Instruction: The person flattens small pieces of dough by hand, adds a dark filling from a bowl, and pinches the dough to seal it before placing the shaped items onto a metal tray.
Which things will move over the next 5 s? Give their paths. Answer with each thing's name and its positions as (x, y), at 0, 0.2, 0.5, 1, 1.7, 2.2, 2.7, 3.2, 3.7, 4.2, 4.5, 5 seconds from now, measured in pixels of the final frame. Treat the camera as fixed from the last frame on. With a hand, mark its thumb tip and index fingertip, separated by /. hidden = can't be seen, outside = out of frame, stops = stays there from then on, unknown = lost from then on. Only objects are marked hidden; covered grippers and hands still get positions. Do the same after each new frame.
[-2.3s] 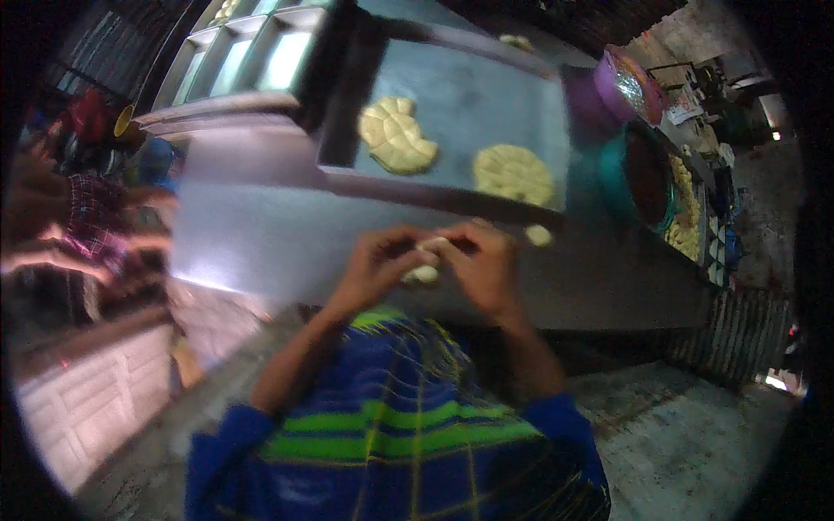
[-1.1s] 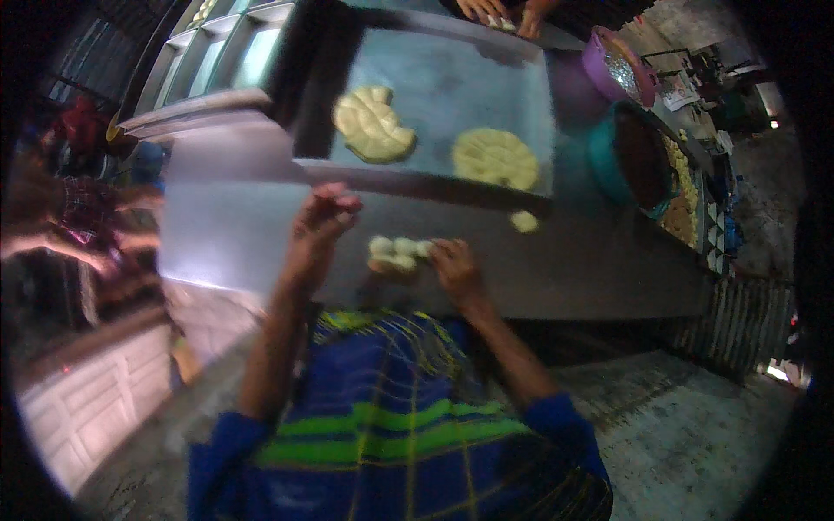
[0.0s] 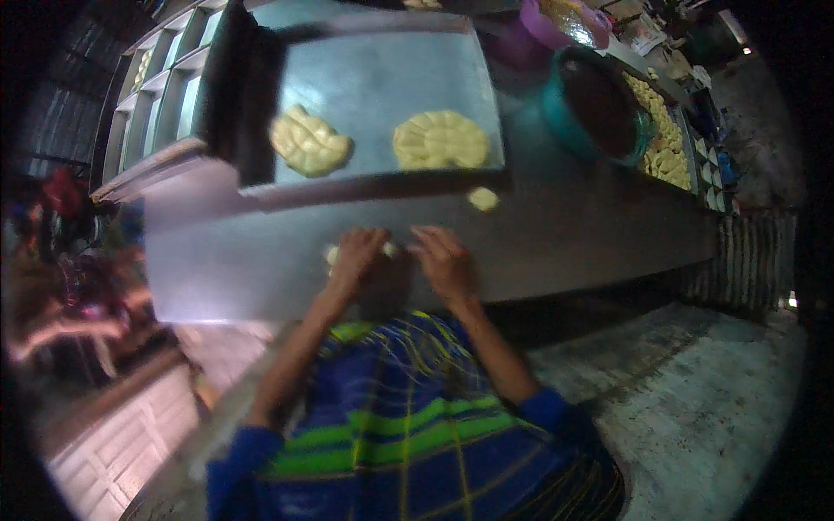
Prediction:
small dough piece: (482, 199) (482, 199) (482, 199) (482, 199) (458, 199) (502, 247) (595, 123) (585, 133) (492, 173) (401, 217) (350, 218) (328, 250)
cluster of filled dough balls: (354, 255) (371, 254) (365, 254) (373, 252) (342, 266) stops
left hand: (379, 254)/(384, 235) (377, 260)/(379, 232) (365, 271)/(362, 244) (370, 266)/(368, 244) (420, 232)/(419, 209) (522, 259)/(519, 235) (390, 228)/(392, 229) (355, 241)/(358, 242) (424, 217)/(443, 220) (355, 218)/(393, 218) (336, 230)/(344, 217) (311, 242)/(324, 241)
right hand: (416, 250)/(415, 233) (396, 264)/(388, 246) (393, 259)/(380, 243) (391, 264)/(380, 239) (457, 202)/(462, 192) (472, 255)/(467, 232) (595, 126)/(590, 120) (588, 134)/(577, 126) (501, 178)/(495, 145) (425, 220)/(429, 182) (376, 252)/(358, 234) (349, 248)/(339, 232)

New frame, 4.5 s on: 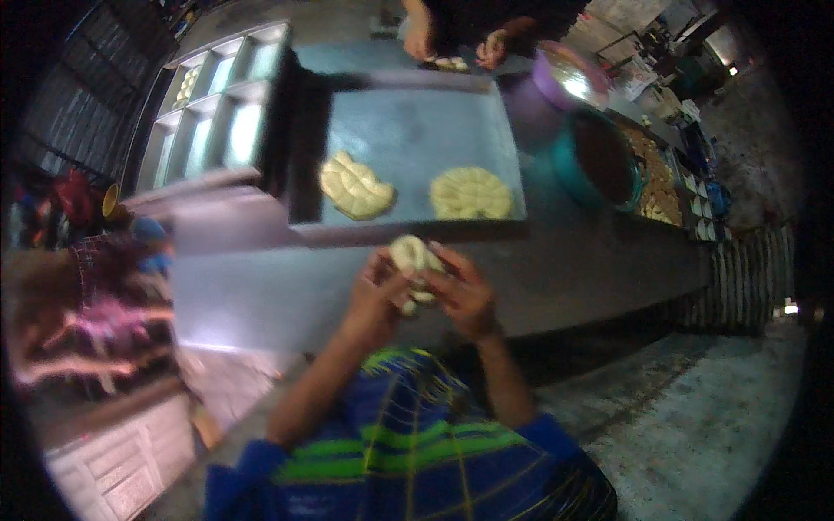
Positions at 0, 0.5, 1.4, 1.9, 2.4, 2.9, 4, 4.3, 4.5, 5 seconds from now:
small dough piece: (413, 258) (391, 284) (375, 264) (379, 258) (393, 285) (407, 286) (423, 311) stops
small dough piece: hidden hidden hidden hidden hidden hidden (381, 200) (387, 200) (395, 208) (433, 233)
left hand: (403, 267)/(403, 257) (377, 276)/(385, 277) (359, 260)/(367, 248) (367, 255)/(374, 249) (382, 289)/(388, 282) (408, 294)/(400, 268) (339, 293)/(338, 277) (371, 220)/(378, 195) (370, 223)/(376, 199) (405, 193)/(437, 190)
right hand: (432, 288)/(423, 271) (413, 283)/(406, 269) (378, 270)/(385, 253) (382, 281)/(376, 256) (389, 287)/(391, 268) (419, 284)/(420, 272) (406, 213)/(394, 200) (398, 200)/(389, 195) (420, 210)/(414, 205) (430, 244)/(436, 218)

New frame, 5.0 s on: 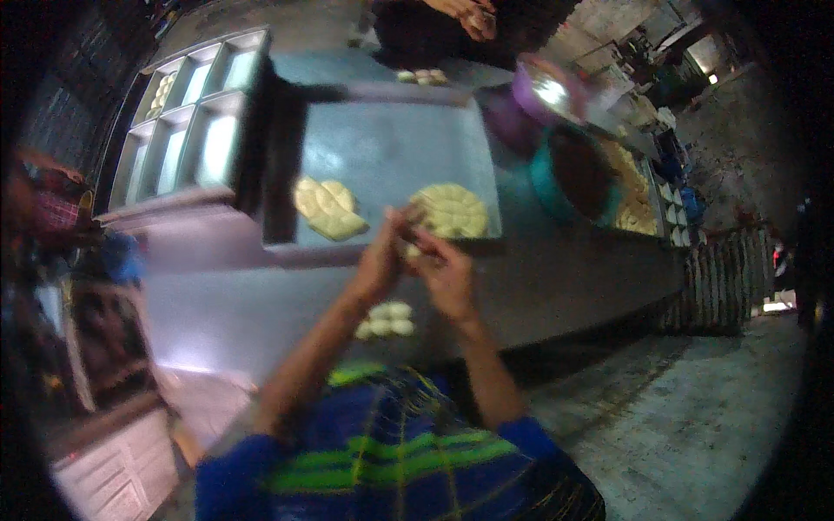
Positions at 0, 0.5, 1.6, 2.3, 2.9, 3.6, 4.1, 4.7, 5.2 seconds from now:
small dough piece: (413, 249) (433, 275) (579, 191) (564, 195) (414, 272) (364, 290) (374, 301) (363, 281) (365, 283)
left hand: (385, 208)/(417, 202) (425, 246)/(425, 225) (387, 292)/(388, 293) (369, 302)/(372, 300) (392, 288)/(413, 285) (354, 299)/(343, 282) (356, 308)/(360, 291) (348, 297)/(354, 280) (351, 289)/(359, 275)
right hand: (410, 260)/(416, 232) (433, 285)/(437, 266) (578, 193)/(572, 179) (570, 196)/(559, 190) (435, 284)/(429, 236) (387, 316)/(369, 302) (396, 303)/(381, 284) (358, 308)/(356, 282) (366, 297)/(371, 282)

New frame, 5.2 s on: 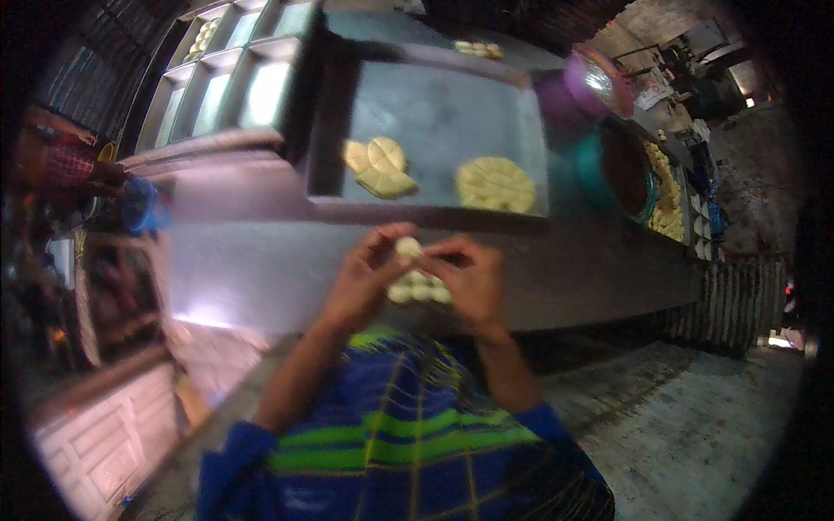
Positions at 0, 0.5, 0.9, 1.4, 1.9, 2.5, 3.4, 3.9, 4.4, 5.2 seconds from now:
small dough piece: (408, 249) (414, 248) (422, 264) (430, 271) (435, 278) (463, 285) (456, 286) (456, 286) hidden hidden
small dough piece: hidden hidden hidden hidden hidden (362, 165) (348, 147) (461, 203) (547, 256) (613, 192)
left hand: (404, 251)/(410, 237) (409, 246)/(417, 244) (423, 269)/(430, 259) (433, 271)/(430, 262) (433, 282)/(433, 232) (316, 256)/(312, 238) (299, 263)/(300, 254) (445, 237)/(446, 217) (548, 263)/(546, 253) (433, 274)/(433, 272)
right hand: (419, 260)/(425, 245) (425, 282)/(421, 258) (428, 267)/(438, 245) (447, 270)/(445, 266) (467, 279)/(465, 259) (472, 271)/(471, 261) (358, 136)/(351, 134) (450, 234)/(423, 224) (551, 264)/(544, 245) (611, 193)/(602, 185)

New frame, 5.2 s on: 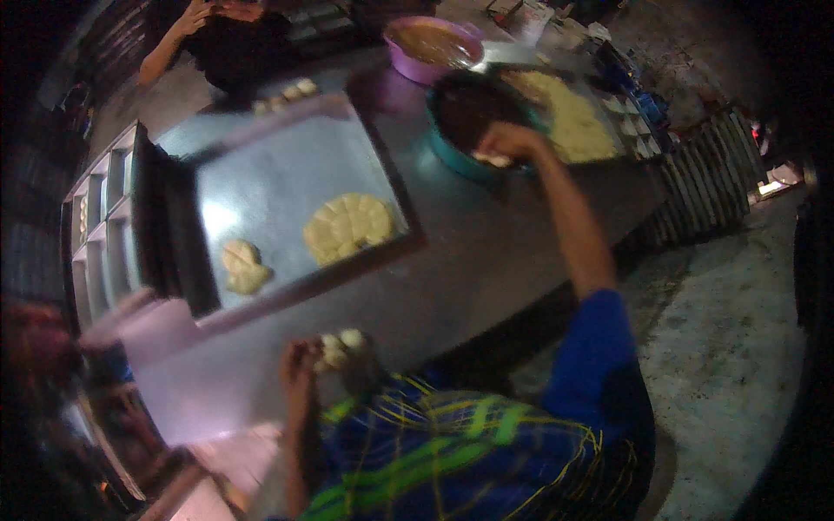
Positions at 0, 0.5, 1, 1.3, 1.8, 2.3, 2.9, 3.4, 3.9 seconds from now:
small dough piece: (493, 158) (485, 158) (469, 152) (356, 266) (266, 330) (243, 342) (255, 367) (242, 350) (254, 353)
left hand: (312, 349)/(314, 345) (321, 340)/(324, 337) (332, 336)/(336, 334) (326, 307)/(350, 296) (250, 345)/(266, 341) (249, 344)/(243, 330) (249, 354)/(259, 343) (248, 354)/(255, 339) (263, 355)/(265, 335)
right hand: (493, 158)/(479, 155) (484, 160)/(480, 155) (470, 152)/(461, 143) (365, 258)/(360, 219) (284, 332)/(276, 291) (278, 367)/(256, 352) (285, 366)/(270, 349) (262, 372)/(248, 352) (272, 358)/(268, 342)

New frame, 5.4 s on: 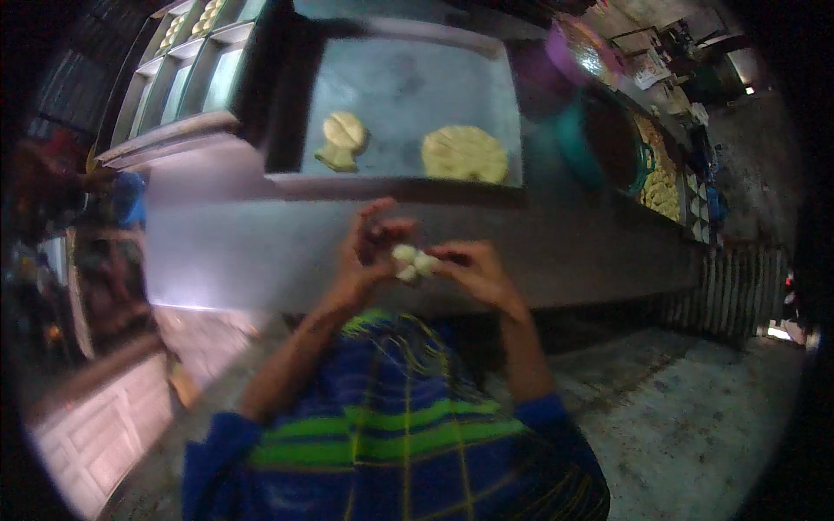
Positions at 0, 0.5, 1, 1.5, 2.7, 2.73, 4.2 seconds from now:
cluster of filled dough balls: (407, 264) (407, 264) (401, 263) (402, 270) (148, 99) (151, 98) (123, 98)
left hand: (398, 257)/(386, 206) (303, 244)/(300, 220) (383, 282)/(384, 239) (383, 276)/(396, 248) (148, 106)/(142, 108) (153, 107)/(145, 107) (331, 169)/(310, 147)
right hand: (432, 270)/(429, 251) (427, 284)/(432, 263) (407, 286)/(415, 238) (397, 284)/(403, 253) (156, 92)/(142, 97) (159, 90)/(145, 96) (390, 162)/(381, 138)

